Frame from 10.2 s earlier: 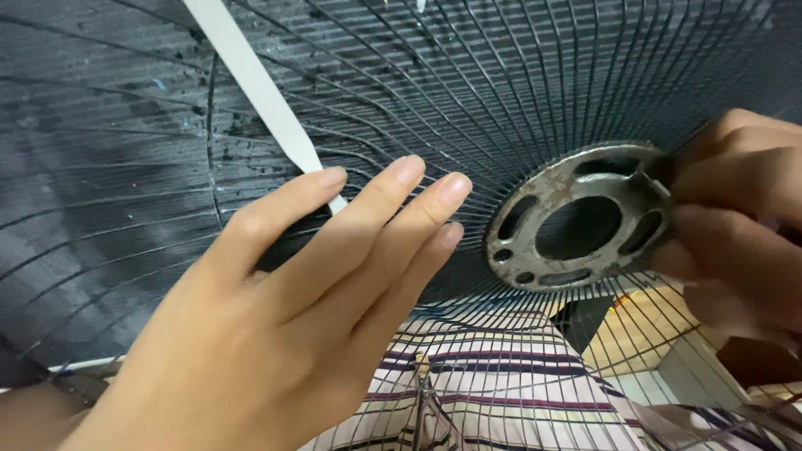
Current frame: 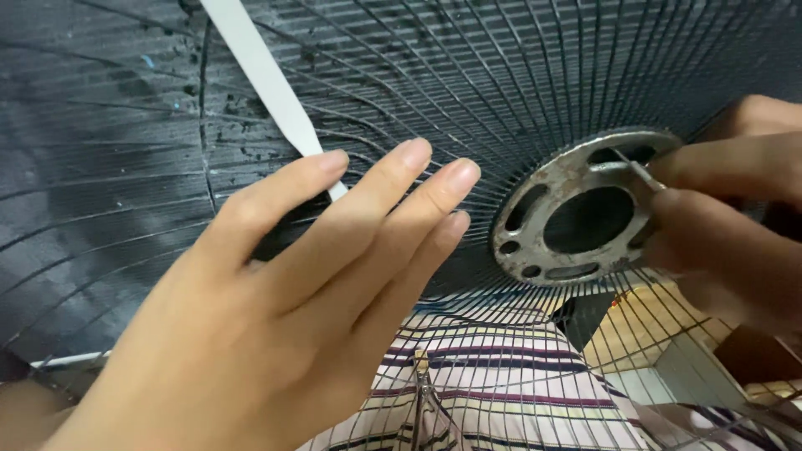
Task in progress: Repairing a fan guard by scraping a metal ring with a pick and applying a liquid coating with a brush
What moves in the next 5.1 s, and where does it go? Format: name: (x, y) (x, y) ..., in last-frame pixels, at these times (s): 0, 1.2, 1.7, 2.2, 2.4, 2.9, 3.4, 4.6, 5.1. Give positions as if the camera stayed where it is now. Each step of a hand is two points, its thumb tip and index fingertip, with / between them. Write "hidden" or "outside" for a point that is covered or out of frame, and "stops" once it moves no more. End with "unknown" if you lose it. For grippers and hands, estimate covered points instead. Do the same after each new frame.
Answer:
thin metal pick: (647, 177) (620, 189) (622, 184) (601, 181) (601, 181) (600, 180) (601, 186) (596, 182) (599, 188)
right hand: (646, 233)/(668, 244) (654, 244)/(662, 252) (637, 259)/(627, 227) (639, 251)/(625, 221) (640, 252)/(621, 225) (646, 247)/(626, 225) (632, 258)/(615, 228) (631, 256)/(609, 232) (630, 265)/(611, 230)

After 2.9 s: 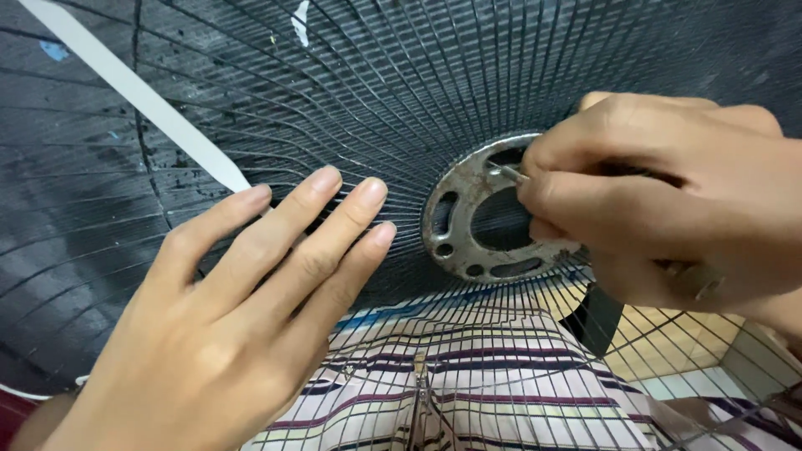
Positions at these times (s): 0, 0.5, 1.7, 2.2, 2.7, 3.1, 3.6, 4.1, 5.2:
thin metal pick: (514, 174) (518, 180) (515, 176) (519, 181) (517, 185) (514, 179) (517, 182) (573, 163) (571, 173)
white-handled brush: (147, 101) (149, 102) (146, 103) (147, 104) (149, 107) (144, 106) (145, 108) (150, 108) (159, 114)
right hand: (573, 233)/(534, 214) (563, 246)/(528, 219) (566, 244)/(524, 222) (564, 252)/(528, 221) (562, 241)/(529, 224) (557, 247)/(529, 205) (572, 256)/(527, 217) (575, 202)/(627, 229) (578, 206)/(620, 235)

